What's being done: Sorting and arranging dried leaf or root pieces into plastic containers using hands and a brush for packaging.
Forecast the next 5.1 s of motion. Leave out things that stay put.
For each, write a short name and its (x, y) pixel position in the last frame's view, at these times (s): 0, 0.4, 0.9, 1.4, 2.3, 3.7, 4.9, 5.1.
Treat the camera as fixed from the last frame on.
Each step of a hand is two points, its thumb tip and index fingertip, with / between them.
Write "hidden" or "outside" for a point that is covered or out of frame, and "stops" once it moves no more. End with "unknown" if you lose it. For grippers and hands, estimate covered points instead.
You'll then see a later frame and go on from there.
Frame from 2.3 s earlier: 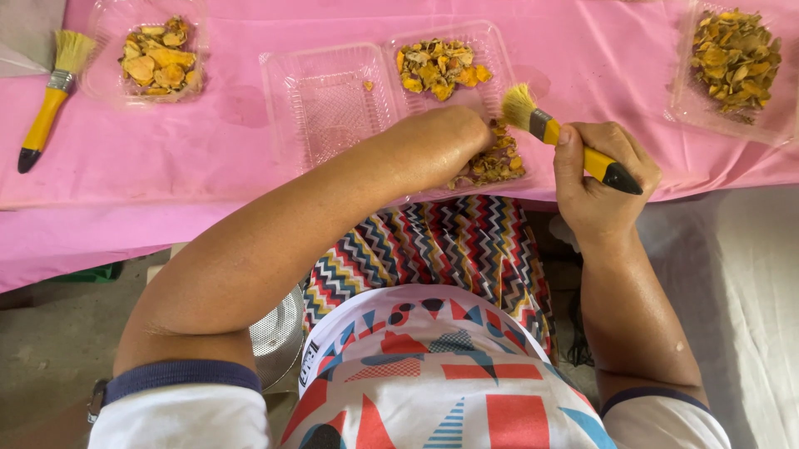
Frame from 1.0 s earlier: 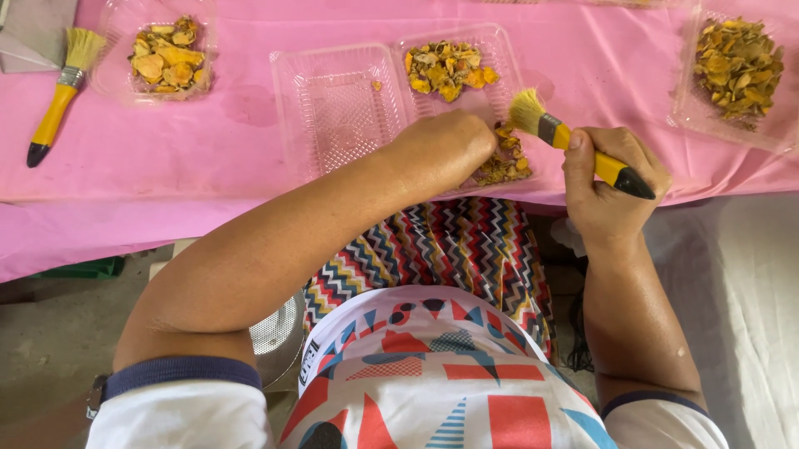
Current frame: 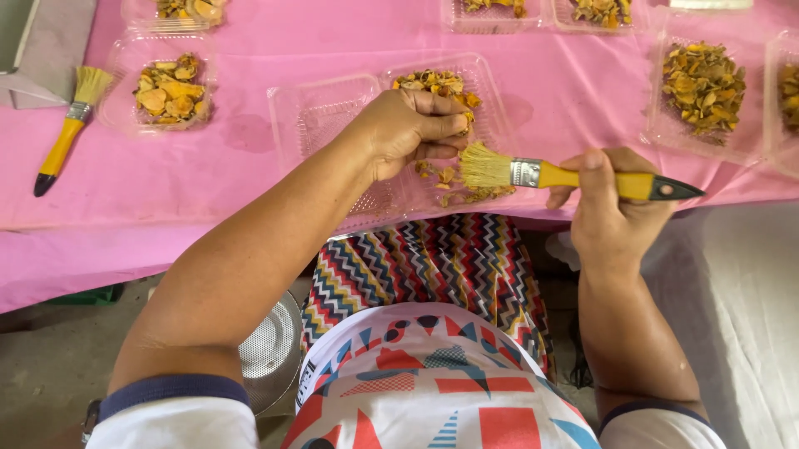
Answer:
yellow-handled paintbrush: (577, 177) (594, 158) (606, 155) (591, 149) (631, 163) (538, 124) (543, 133) (541, 132)
left hand: (465, 124)/(467, 116) (472, 136)/(480, 119) (462, 124)/(468, 110) (452, 110)/(453, 95) (418, 77)/(424, 88) (457, 170)/(470, 173) (469, 185)/(456, 188) (448, 192)/(444, 200)
right hand: (589, 149)/(567, 163) (625, 152)/(603, 152) (624, 134)/(596, 142) (593, 135)/(581, 141) (642, 145)/(627, 154) (533, 112)/(534, 121) (536, 119)/(537, 124) (538, 119)/(538, 125)

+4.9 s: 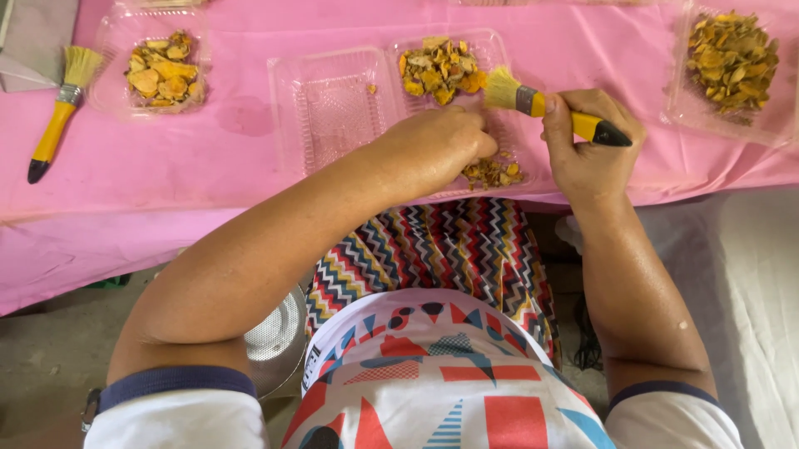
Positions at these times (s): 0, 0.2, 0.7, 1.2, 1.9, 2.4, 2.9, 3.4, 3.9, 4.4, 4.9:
yellow-handled paintbrush: (557, 111) (555, 110) (561, 116) (623, 157) (596, 164) (600, 139) (611, 122) (613, 99) (607, 88) (613, 118) (580, 110)
pinch of dried yellow root slices: hidden hidden hidden hidden (473, 107) (472, 130) (478, 125) (463, 116) (456, 98) (465, 108) hidden
left hand: (477, 167)/(463, 170) (455, 175)/(449, 183) (474, 181)/(461, 176) (483, 155)/(482, 152) (474, 113)/(477, 103) (476, 131)/(487, 124) (473, 126)/(472, 112) (456, 120)/(459, 110) (452, 96)/(449, 90) (463, 104)/(461, 99) (461, 106)/(461, 95)
right hand: (550, 95)/(551, 101) (552, 95)/(552, 102) (554, 100)/(554, 109) (626, 139)/(607, 147) (604, 142)/(585, 150) (628, 110)/(607, 131) (638, 95)/(623, 123) (624, 63)/(610, 90) (626, 68)/(608, 81) (625, 90)/(615, 105) (591, 88)/(577, 99)

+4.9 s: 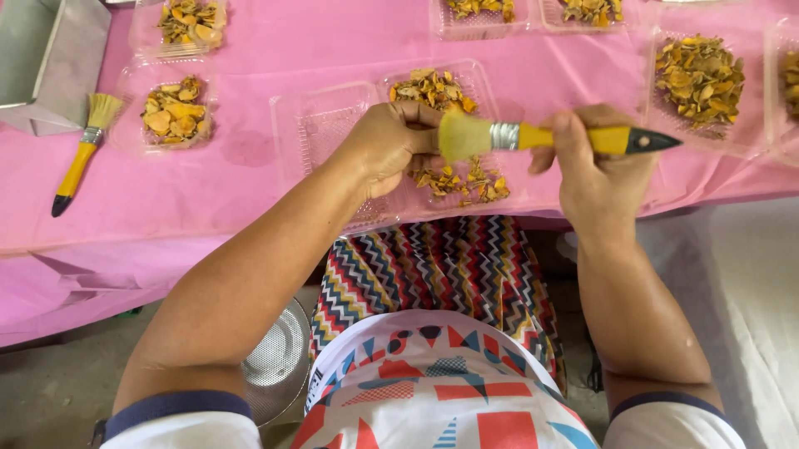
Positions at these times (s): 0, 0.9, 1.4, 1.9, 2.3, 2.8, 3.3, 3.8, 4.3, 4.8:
yellow-handled paintbrush: (556, 137) (624, 133) (598, 140) (547, 151) (539, 147) (538, 150) (510, 162) (508, 161) (507, 164) (516, 157)
left hand: (448, 136)/(448, 126) (432, 72)/(437, 91) (452, 161)/(435, 166) (475, 156)/(470, 164) (488, 184)/(481, 193) (448, 178)/(441, 189) (442, 194)/(438, 200) (463, 164)/(460, 172) (475, 172)/(466, 186) (481, 184)/(474, 193)
right hand: (562, 117)/(552, 127) (640, 110)/(623, 127) (610, 119)/(602, 131) (548, 134)/(542, 146) (542, 134)/(536, 145) (542, 139)/(537, 148) (505, 155)/(505, 156) (503, 154)/(502, 155) (503, 155)/(502, 156) (519, 149)/(519, 151)

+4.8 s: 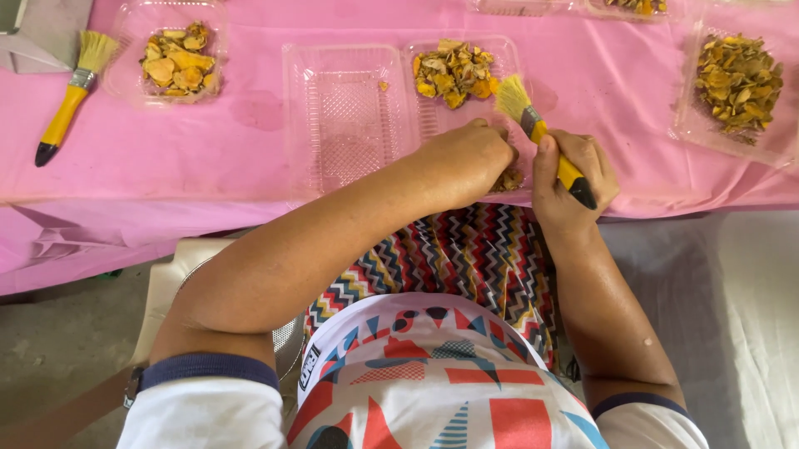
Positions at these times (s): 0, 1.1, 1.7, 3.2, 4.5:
yellow-handled paintbrush: (547, 142) (545, 144) (588, 144) (598, 172) (608, 122)
left hand: (504, 168)/(495, 177) (475, 188)/(480, 180) (486, 162)/(471, 174) (491, 120)/(494, 109) (478, 134)/(481, 126)
right hand: (551, 134)/(549, 137) (548, 137)/(546, 140) (594, 133)/(587, 140) (611, 143)/(587, 161) (646, 99)/(627, 117)

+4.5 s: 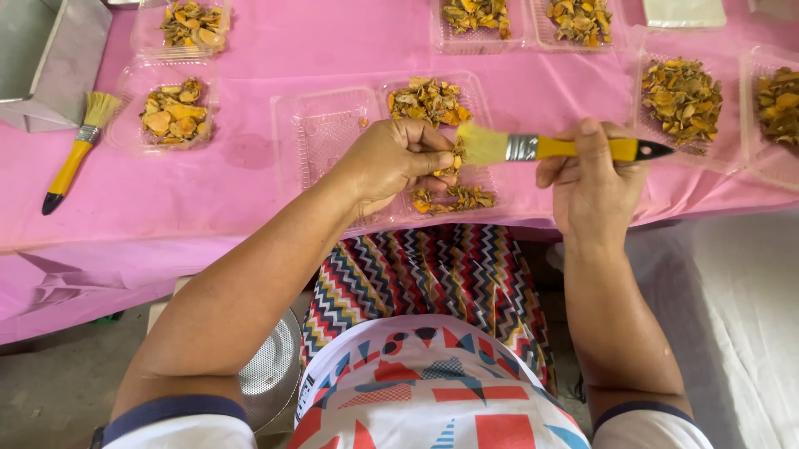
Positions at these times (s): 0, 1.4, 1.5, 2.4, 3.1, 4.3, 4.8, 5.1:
yellow-handled paintbrush: (562, 147) (616, 151) (613, 153) (531, 158) (532, 160) (530, 159) (530, 162) (542, 166)
pinch of dried yellow root slices: (454, 158) (420, 85) hidden hidden hidden hidden hidden hidden
left hand: (449, 165)/(451, 157) (410, 81)/(422, 87) (400, 96)/(419, 101) (447, 196)/(441, 206) (474, 190)/(471, 198) (451, 201)/(431, 212) (437, 195)/(434, 208) (439, 178)/(444, 177)
right hand: (590, 126)/(578, 142) (642, 127)/(621, 145) (640, 129)/(623, 149) (526, 142)/(525, 153) (531, 141)/(528, 155) (532, 148)/(532, 159) (530, 149)/(531, 161) (544, 150)/(541, 161)

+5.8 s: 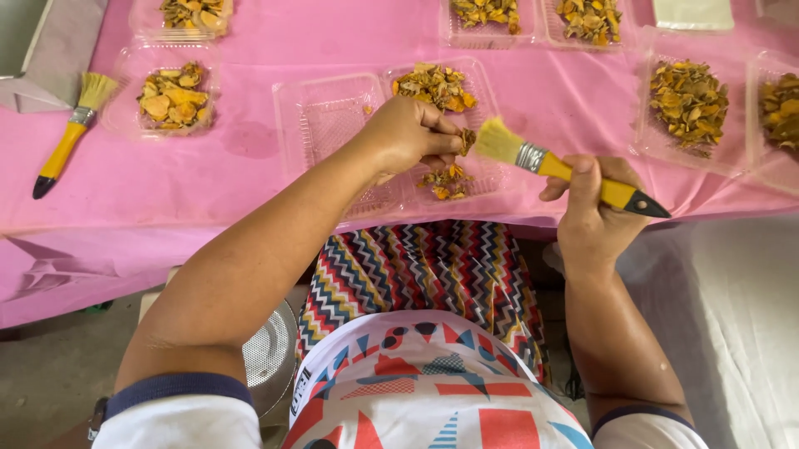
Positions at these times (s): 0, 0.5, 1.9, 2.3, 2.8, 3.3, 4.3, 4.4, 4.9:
yellow-handled paintbrush: (571, 172) (560, 166) (582, 133) (554, 172) (581, 162) (589, 174) (510, 171) (507, 172) (502, 173)
pinch of dried yellow root slices: (466, 141) (462, 138) (461, 150) (451, 114) (423, 64) hidden hidden hidden hidden
left hand: (460, 145)/(459, 136) (458, 143)/(459, 136) (446, 161)/(461, 153) (445, 115)/(450, 107) (416, 72)/(417, 76) (399, 89)/(395, 91) (435, 181)/(426, 181) (431, 167)/(424, 169) (435, 191)/(434, 195)
right hand: (574, 156)/(558, 165) (578, 154)/(563, 156) (604, 101)/(586, 122) (558, 150)/(550, 157) (586, 150)/(580, 159) (598, 157)/(588, 165) (481, 196)/(501, 168) (478, 197)/(498, 169) (472, 199)/(491, 172)

